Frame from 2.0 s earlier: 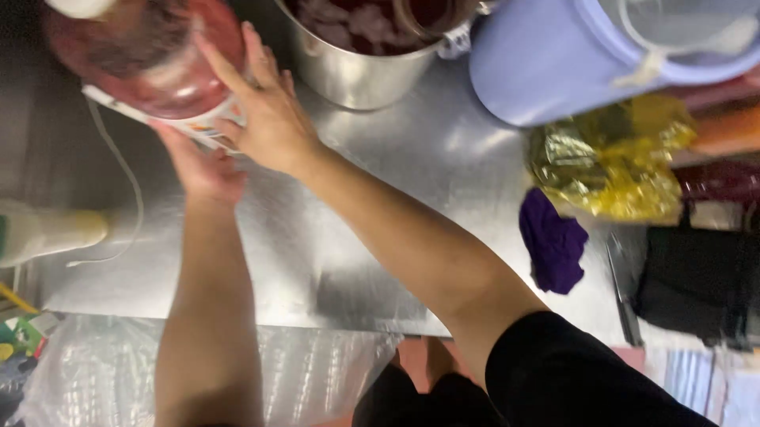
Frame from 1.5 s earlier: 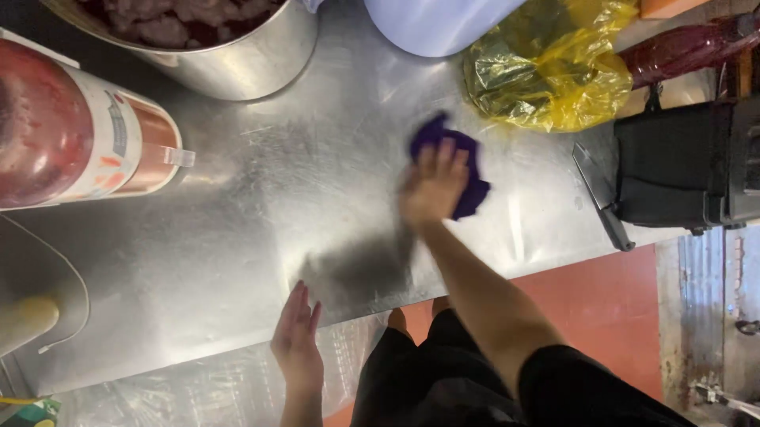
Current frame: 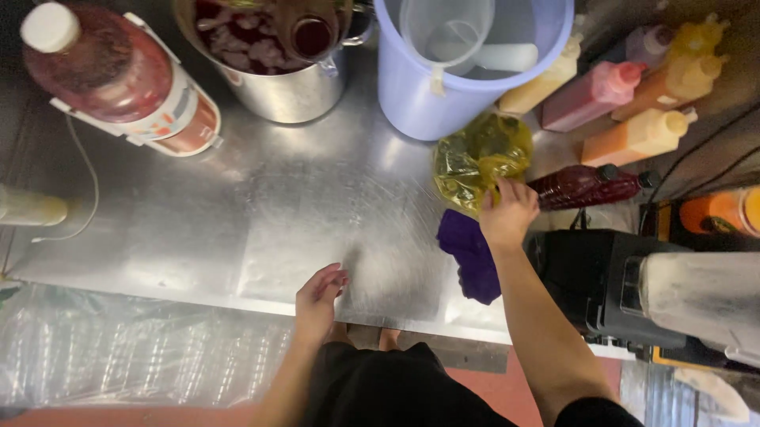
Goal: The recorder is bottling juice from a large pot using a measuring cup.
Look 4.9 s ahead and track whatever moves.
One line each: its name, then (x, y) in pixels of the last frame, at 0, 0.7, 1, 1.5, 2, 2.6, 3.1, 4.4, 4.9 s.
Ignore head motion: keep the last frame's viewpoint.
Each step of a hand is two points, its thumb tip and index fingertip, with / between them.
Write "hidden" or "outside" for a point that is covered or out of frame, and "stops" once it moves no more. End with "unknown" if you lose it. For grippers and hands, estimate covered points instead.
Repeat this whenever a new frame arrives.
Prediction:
large steel pot of juice: (271, 47) (271, 47) outside outside (270, 13) (285, 67) (312, 148) (341, 209) (341, 209)
small clear measuring cup: (311, 31) (311, 31) (311, 31) (311, 31) (311, 31) (311, 31) (311, 31) (311, 31) (349, 257)
left hand: (337, 279)/(339, 267) (208, 9)/(206, 1) outside outside outside (247, 1)/outside (244, 84)/(236, 69) (177, 297)/(178, 285) (216, 303)/(216, 299)
right hand: (490, 192)/(497, 177) (389, 63)/(400, 50) (400, 47)/(396, 48) (395, 78)/(383, 86) (375, 114)/(356, 122) (377, 161)/(357, 170) (411, 204)/(395, 218) (453, 264)/(449, 245) (417, 279)/(419, 268)

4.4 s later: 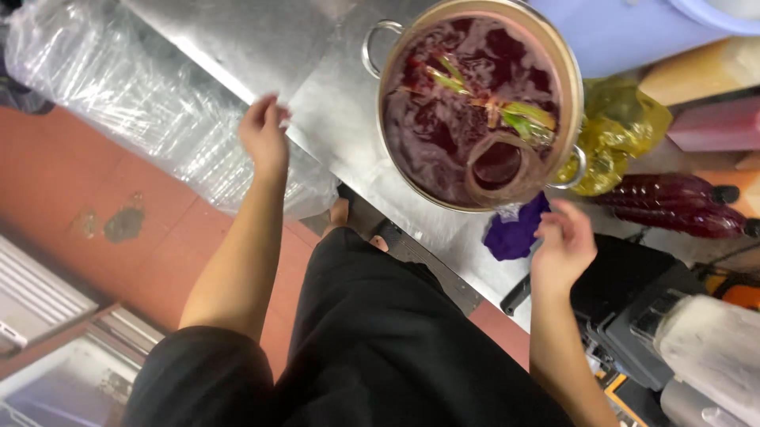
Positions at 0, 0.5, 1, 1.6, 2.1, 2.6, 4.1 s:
small clear measuring cup: (502, 168) (530, 165) (500, 149) (502, 153) (498, 150) (487, 156) (477, 157)
clear plastic bottle: hidden hidden hidden (266, 131) (278, 117) (315, 82) (355, 176)
left hand: (272, 104)/(277, 95) (276, 148)/(276, 146) (292, 150)/(284, 143) (277, 141)/(265, 111) (287, 125)/(277, 105) (331, 91)/(322, 60) (366, 110)/(376, 115)
right hand: (548, 223)/(557, 203) (510, 214)/(521, 204) (519, 173)/(539, 163) (514, 173)/(531, 173) (476, 168)/(491, 160) (473, 166)/(485, 164) (517, 155)/(515, 167)

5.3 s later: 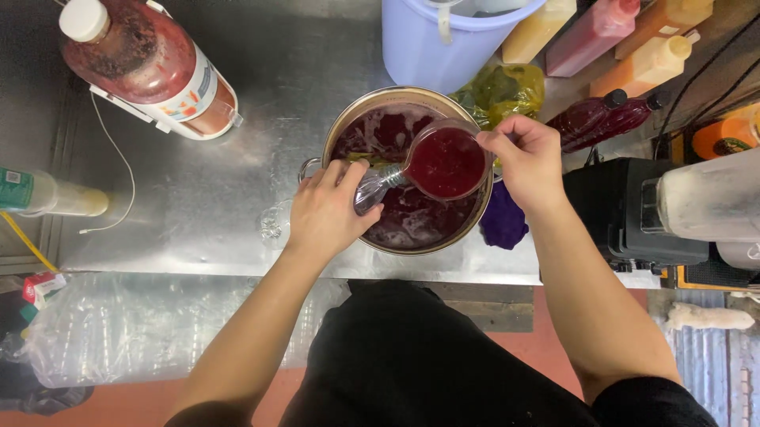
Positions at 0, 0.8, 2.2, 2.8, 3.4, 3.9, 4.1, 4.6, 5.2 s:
right hand: (483, 135)/(490, 143) (478, 126)/(488, 137) (476, 125)/(491, 134) (473, 125)/(489, 132) (470, 124)/(488, 131) (467, 125)/(486, 130) (464, 125)/(485, 130) stops

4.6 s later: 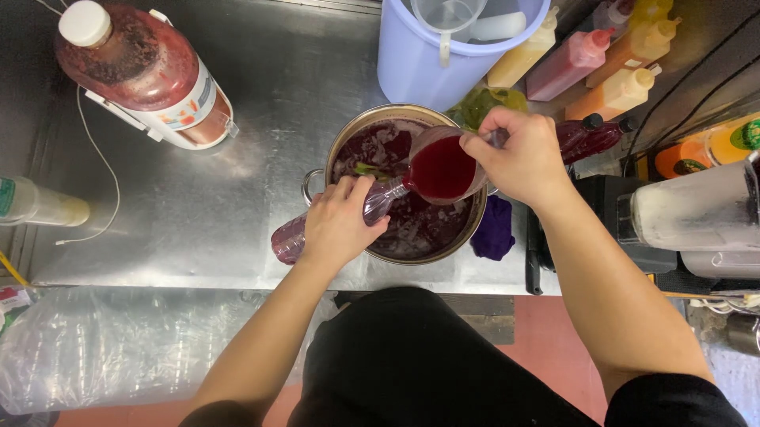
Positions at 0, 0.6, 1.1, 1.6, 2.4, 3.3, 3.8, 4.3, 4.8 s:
small clear measuring cup: (446, 165) (447, 165) (443, 166) (440, 166) (437, 166) (432, 163) (427, 163) (442, 204) (429, 198)
right hand: (465, 140)/(487, 144) (463, 141)/(484, 143) (458, 143)/(477, 141) (452, 144)/(472, 140) (446, 145)/(470, 141) (438, 151)/(464, 147) (432, 157)/(454, 152) (450, 200)/(466, 200) (420, 208)/(433, 208)

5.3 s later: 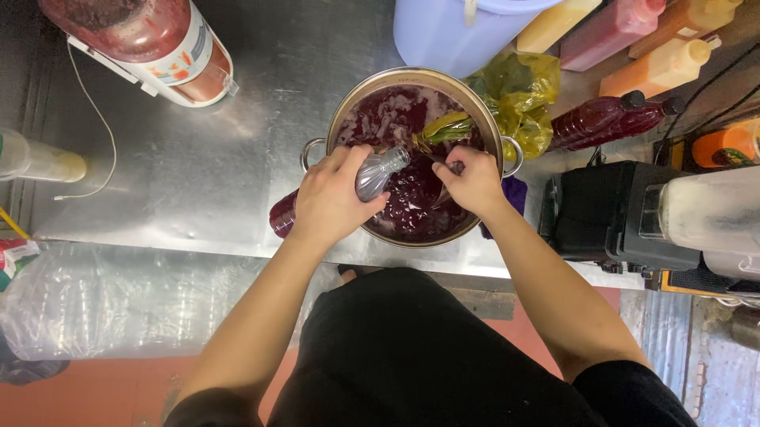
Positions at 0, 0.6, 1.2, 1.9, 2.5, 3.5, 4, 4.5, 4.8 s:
small clear measuring cup: (442, 180) (452, 157) (456, 133) stops
right hand: (435, 168)/(449, 168) (484, 140)/(492, 148) (492, 101)/(500, 110) (489, 100)/(498, 108) (487, 99)/(498, 106) (481, 98)/(498, 106) stops

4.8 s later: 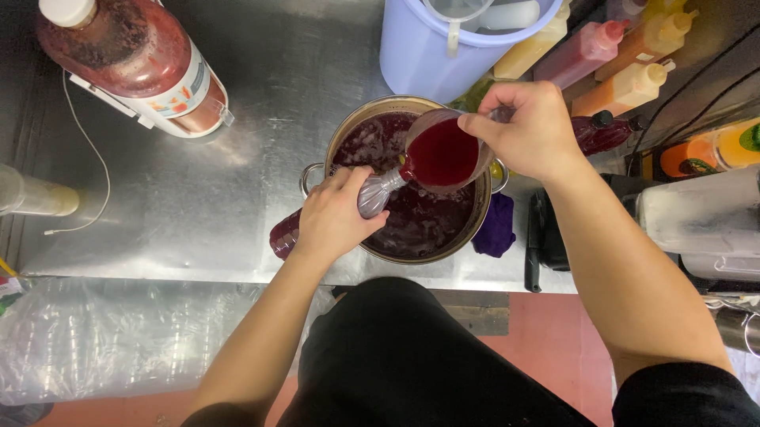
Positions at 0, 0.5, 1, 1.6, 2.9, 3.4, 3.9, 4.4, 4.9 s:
small clear measuring cup: (446, 149) (446, 150) (447, 151) (444, 152) (441, 150) (442, 149) (448, 189) (431, 188) (437, 187)
right hand: (464, 120)/(484, 124) (464, 119)/(483, 124) (463, 121)/(484, 124) (460, 121)/(482, 123) (455, 122)/(478, 122) (459, 120)/(483, 122) (477, 174)/(483, 184) (457, 180)/(464, 192) (476, 186)/(478, 200)

